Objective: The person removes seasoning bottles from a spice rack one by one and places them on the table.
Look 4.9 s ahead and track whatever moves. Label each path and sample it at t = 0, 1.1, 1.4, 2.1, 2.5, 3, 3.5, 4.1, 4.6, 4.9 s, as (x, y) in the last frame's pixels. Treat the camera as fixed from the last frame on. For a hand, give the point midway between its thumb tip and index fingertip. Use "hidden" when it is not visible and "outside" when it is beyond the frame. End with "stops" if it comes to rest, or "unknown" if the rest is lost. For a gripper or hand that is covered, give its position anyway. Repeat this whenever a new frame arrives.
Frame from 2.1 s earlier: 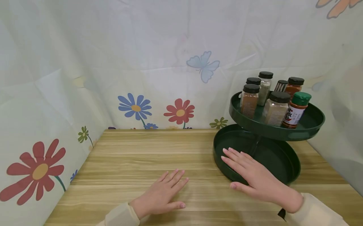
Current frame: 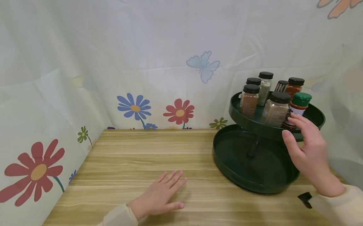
right hand: (286, 124) (310, 117) (315, 115) (314, 116) (309, 122) stops

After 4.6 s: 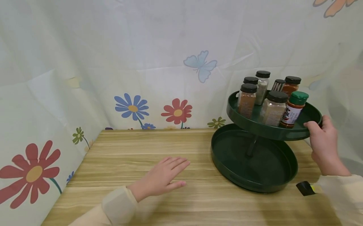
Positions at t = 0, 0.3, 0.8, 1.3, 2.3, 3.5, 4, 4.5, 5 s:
left hand: (191, 170) (193, 165) (194, 159) (195, 147) (205, 134) (218, 125) (225, 123) (234, 120) (244, 117)

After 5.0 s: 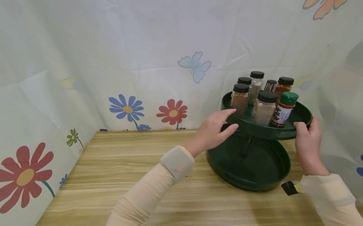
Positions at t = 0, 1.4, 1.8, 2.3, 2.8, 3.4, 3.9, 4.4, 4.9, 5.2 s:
left hand: (237, 118) (254, 109) (257, 108) (261, 107) (262, 107) (264, 112) (263, 115) (262, 115) (263, 114) (263, 112)

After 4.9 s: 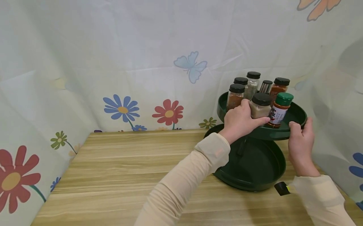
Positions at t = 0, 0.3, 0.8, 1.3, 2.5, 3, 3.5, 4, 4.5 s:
black-lidded glass jar of beige seasoning: (259, 110) (259, 107) (254, 103) (252, 98) (228, 101) (219, 107) (211, 114) (203, 121) (195, 128)
left hand: (258, 115) (259, 112) (256, 103) (255, 98) (231, 100) (223, 104) (215, 111) (208, 118) (200, 124)
right hand: (293, 118) (293, 118) (296, 117) (293, 119) (302, 117) (297, 117) (302, 117) stops

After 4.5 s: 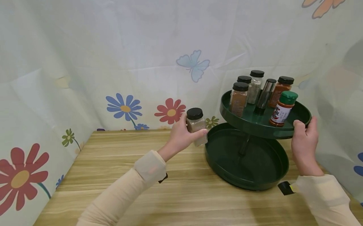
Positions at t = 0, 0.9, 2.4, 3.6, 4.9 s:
black-lidded glass jar of beige seasoning: (197, 127) (184, 138) (166, 149) (155, 156) (145, 160)
left hand: (202, 123) (190, 135) (172, 146) (161, 152) (152, 155)

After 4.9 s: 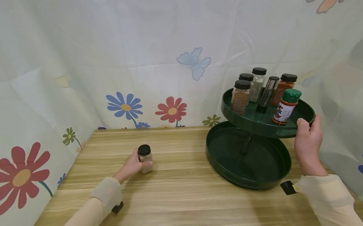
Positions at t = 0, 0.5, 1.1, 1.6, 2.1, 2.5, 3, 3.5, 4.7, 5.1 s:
left hand: (152, 154) (150, 154) (147, 154) (147, 155) (146, 152) (144, 147) (146, 143) (152, 138) (175, 134) (179, 134)

